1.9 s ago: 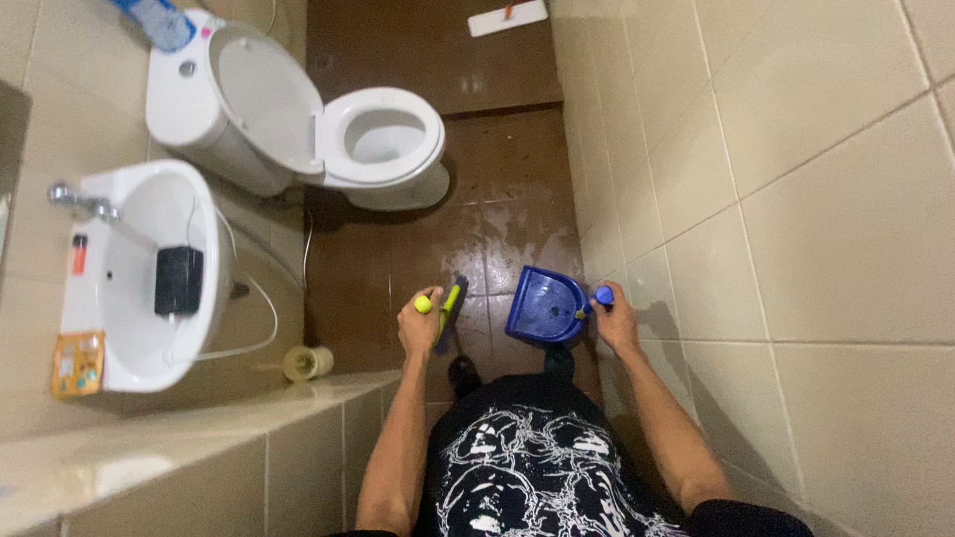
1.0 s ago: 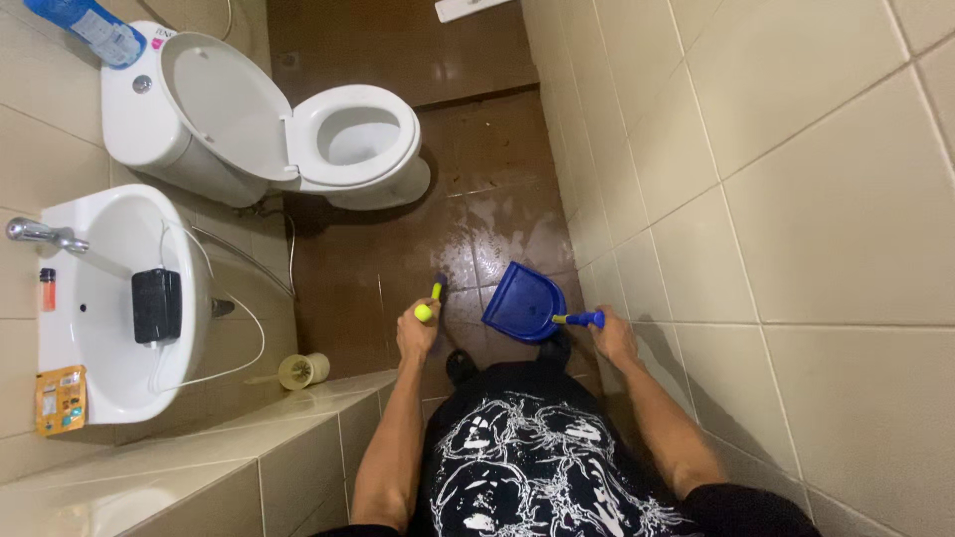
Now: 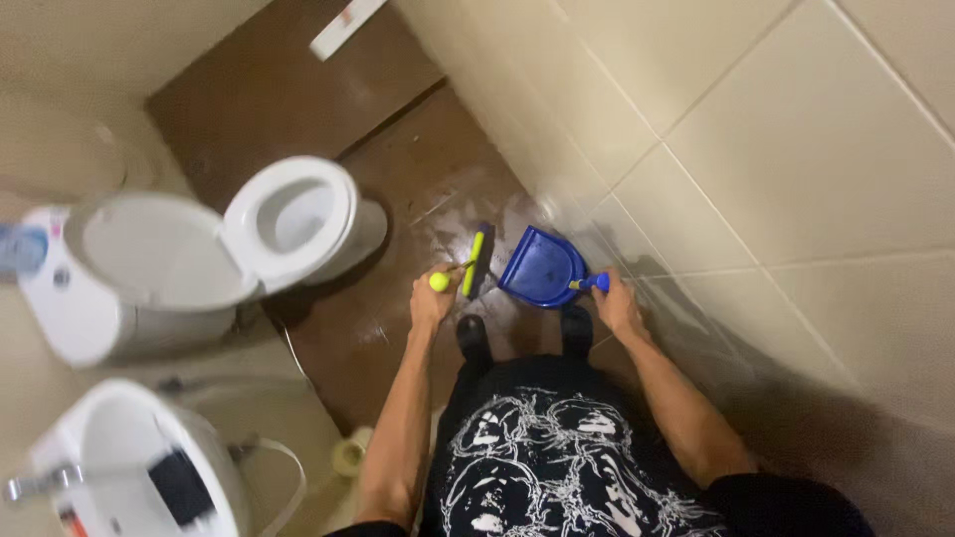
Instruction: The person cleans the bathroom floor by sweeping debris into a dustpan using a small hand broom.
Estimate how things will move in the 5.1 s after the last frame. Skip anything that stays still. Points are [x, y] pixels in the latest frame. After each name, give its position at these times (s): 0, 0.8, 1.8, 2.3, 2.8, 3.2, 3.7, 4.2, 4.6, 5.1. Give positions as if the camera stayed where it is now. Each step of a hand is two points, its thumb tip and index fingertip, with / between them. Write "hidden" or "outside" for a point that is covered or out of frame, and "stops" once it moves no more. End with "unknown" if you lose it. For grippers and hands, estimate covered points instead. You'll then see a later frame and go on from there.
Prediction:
lime green broom: [473, 263] [466, 257] [435, 249] [381, 235] [442, 277] [476, 288] [388, 253] [300, 192] [265, 181] [316, 194]
blue long-handled dustpan: [545, 270] [553, 301] [553, 361] [553, 361] [573, 367] [597, 375] [536, 362] [451, 302] [437, 262] [444, 231]
left hand: [463, 270]/[456, 263] [465, 272]/[462, 266] [459, 299]/[473, 276] [409, 287]/[416, 274] [430, 319]/[436, 306] [457, 329]/[463, 314] [375, 293]/[380, 276] [283, 234]/[289, 219] [266, 211]/[267, 202] [302, 186]/[293, 200]
right hand: [595, 288]/[605, 269] [598, 325]/[614, 312] [490, 341]/[508, 302] [558, 361]/[586, 341] [621, 390]/[650, 378] [612, 386]/[628, 374] [571, 357]/[586, 346] [517, 311]/[537, 300] [521, 281]/[545, 266] [519, 272]/[543, 252]

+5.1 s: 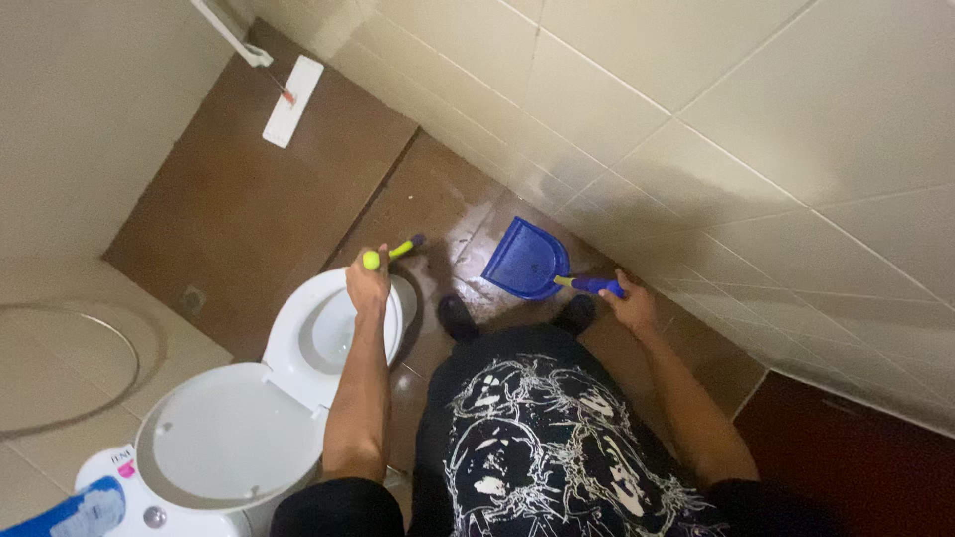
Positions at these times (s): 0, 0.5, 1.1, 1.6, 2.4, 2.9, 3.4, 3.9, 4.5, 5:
lime green broom: [397, 251] [369, 219] [368, 236] [363, 228] [406, 225] [402, 205] [384, 235] [396, 218] [412, 245] [424, 248]
blue long-handled dustpan: [528, 263] [523, 254] [516, 259] [518, 261] [515, 253] [514, 232] [507, 224] [502, 224] [493, 226] [495, 234]
left hand: [385, 246]/[377, 260] [354, 222]/[339, 217] [387, 248]/[380, 235] [342, 227]/[337, 231] [402, 217]/[398, 216] [406, 220]/[403, 218] [416, 237]/[416, 230] [413, 254]/[416, 232] [428, 267]/[427, 273] [422, 275]/[422, 266]
right hand: [598, 290]/[618, 266] [602, 285]/[623, 262] [604, 290]/[622, 278] [595, 288]/[610, 269] [594, 283]/[609, 259] [582, 266]/[592, 249] [584, 260]/[592, 241] [578, 268]/[588, 250] [569, 260]/[575, 242] [579, 263]/[586, 244]

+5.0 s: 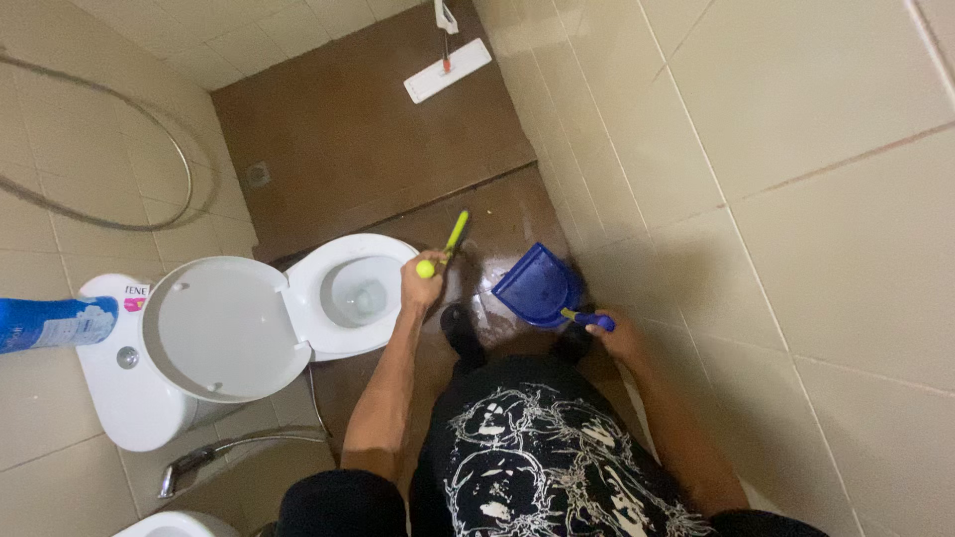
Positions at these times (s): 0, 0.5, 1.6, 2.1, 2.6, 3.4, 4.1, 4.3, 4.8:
lime green broom: [452, 242] [456, 215] [471, 229] [463, 219] [492, 259] [487, 222] [491, 247] [483, 262] [420, 243]
blue long-handled dustpan: [539, 289] [544, 283] [540, 287] [545, 290] [549, 286] [542, 290] [535, 278] [529, 278] [510, 293]
left hand: [438, 267]/[442, 257] [465, 257]/[462, 248] [473, 275]/[479, 256] [461, 278]/[465, 272] [476, 307]/[473, 302] [487, 275]/[492, 254] [478, 312]/[488, 304] [459, 312]/[465, 306] [400, 267]/[398, 254]
right hand: [582, 325]/[596, 308] [583, 319]/[595, 304] [574, 313]/[595, 292] [584, 321]/[607, 299] [588, 309]/[608, 293] [564, 323]/[582, 294] [572, 318]/[596, 295] [574, 316]/[597, 298] [578, 318]/[594, 315]

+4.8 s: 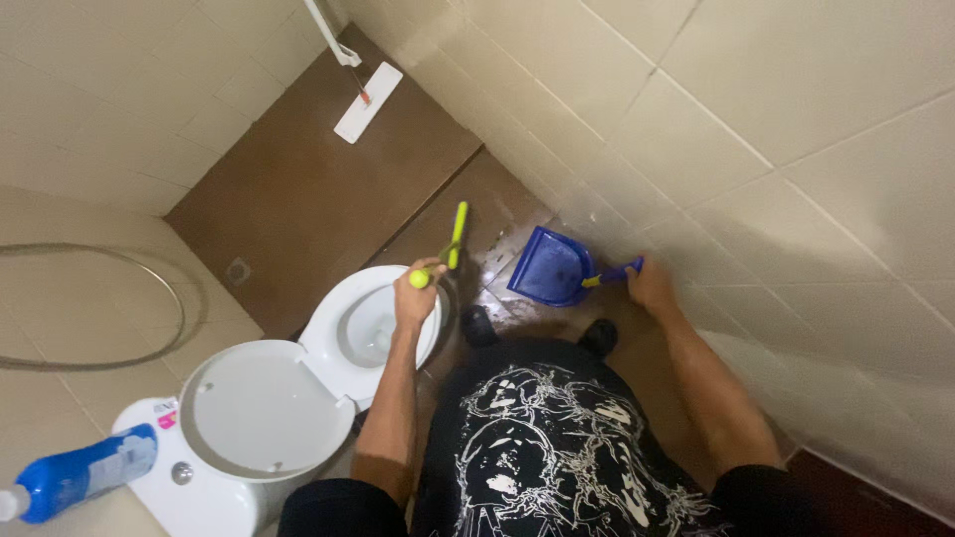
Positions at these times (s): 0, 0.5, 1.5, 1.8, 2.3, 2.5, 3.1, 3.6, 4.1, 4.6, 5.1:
lime green broom: [455, 240] [455, 248] [541, 237] [520, 244] [486, 229] [486, 225] [541, 234] [574, 243] [543, 245] [492, 247] [530, 247]
blue long-handled dustpan: [552, 270] [573, 256] [573, 254] [572, 260] [576, 264] [577, 265] [586, 257] [591, 250] [576, 263] stops
left hand: [446, 268]/[440, 258] [437, 269]/[438, 263] [507, 277]/[508, 269] [480, 277]/[482, 257] [468, 250]/[466, 237] [481, 242]/[476, 238] [537, 278]/[532, 276] [546, 281]/[538, 278] [509, 273]/[509, 264] [486, 249]/[478, 252] [516, 271]/[506, 271]
right hand: [625, 264]/[638, 255] [640, 259]/[654, 241] [625, 262]/[640, 238] [622, 269]/[637, 247] [621, 277]/[634, 254] [620, 281]/[630, 263] [621, 275]/[635, 242] [614, 277]/[628, 243] [615, 284]/[625, 253] [620, 300]/[630, 270] [629, 299]/[639, 275]

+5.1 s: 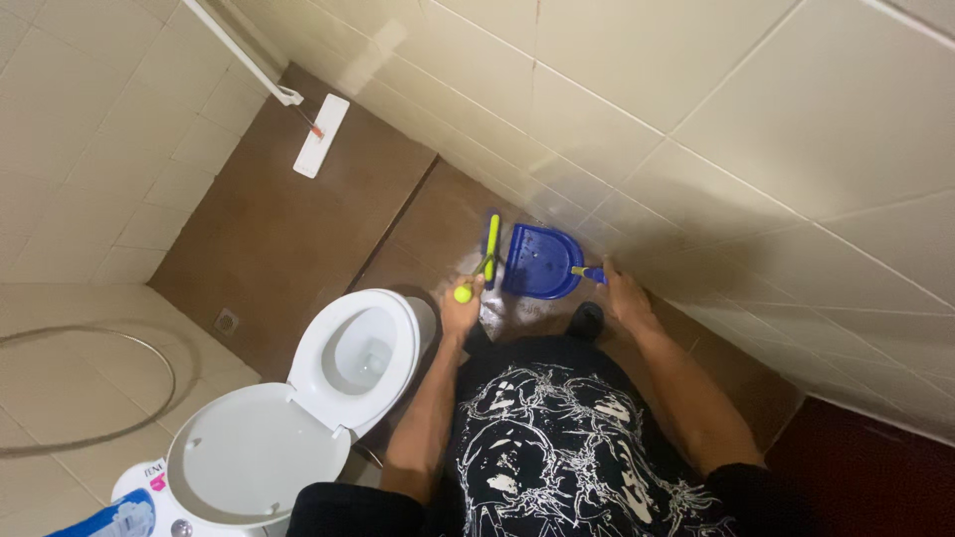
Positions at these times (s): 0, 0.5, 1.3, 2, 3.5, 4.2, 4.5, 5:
lime green broom: [491, 251] [496, 239] [499, 234] [526, 252] [516, 262] [438, 256] [439, 253] [457, 255]
blue long-handled dustpan: [545, 264] [547, 267] [554, 264] [556, 262] [543, 266] [540, 284] [534, 295] [507, 283]
left hand: [481, 276]/[474, 278] [489, 276]/[485, 271] [451, 265]/[453, 259] [481, 290]/[486, 283] [463, 286]/[466, 273] [414, 288]/[419, 271] [422, 295]/[423, 282] [433, 311]/[440, 302]
right hand: [601, 283]/[607, 259] [603, 276]/[611, 262] [599, 277]/[609, 251] [595, 278]/[606, 251] [590, 290]/[600, 272] [600, 322]/[605, 305] [598, 322]/[605, 309] [540, 325]/[558, 299]

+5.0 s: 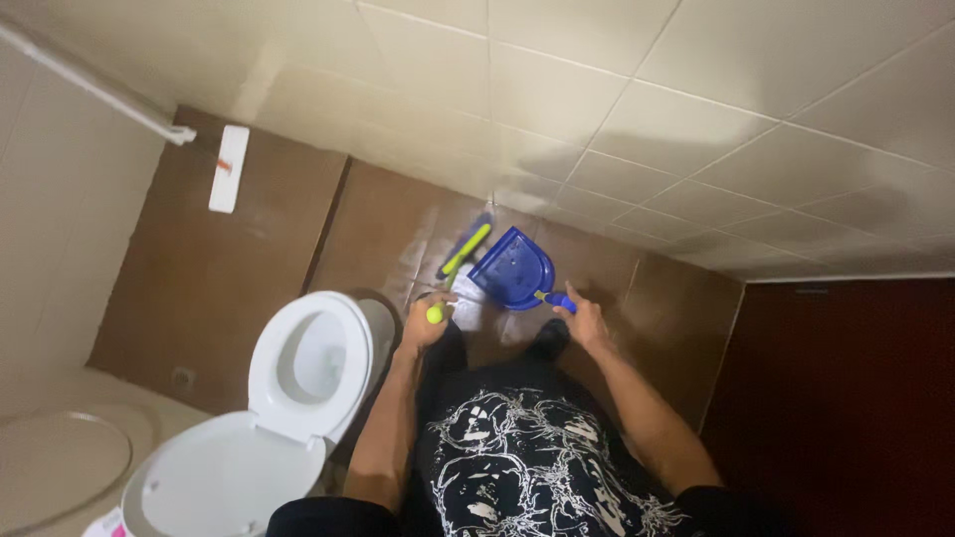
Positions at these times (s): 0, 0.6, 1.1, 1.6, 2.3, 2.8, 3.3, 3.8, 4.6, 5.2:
lime green broom: [464, 251] [449, 249] [450, 255] [462, 285] [453, 276] [484, 294] [450, 276] [487, 292] [425, 271] [449, 275]
blue long-handled dustpan: [516, 273] [508, 292] [512, 290] [510, 296] [506, 298] [514, 298] [509, 300] [517, 299] [555, 301] [562, 297]
left hand: [448, 308]/[454, 299] [436, 297]/[442, 284] [438, 321]/[447, 318] [419, 316]/[424, 311] [454, 324]/[461, 320] [416, 311]/[423, 309] [446, 310]/[450, 304] [444, 317]/[451, 308] [390, 297]/[390, 289] [439, 306]/[439, 303]
right hand: [555, 308]/[570, 281] [560, 317]/[571, 297] [566, 324]/[582, 298] [555, 328]/[571, 301] [550, 333]/[563, 303] [552, 330]/[564, 301] [554, 331]/[565, 301] [556, 332]/[567, 301] [618, 312]/[626, 292] [626, 300]/[632, 272]

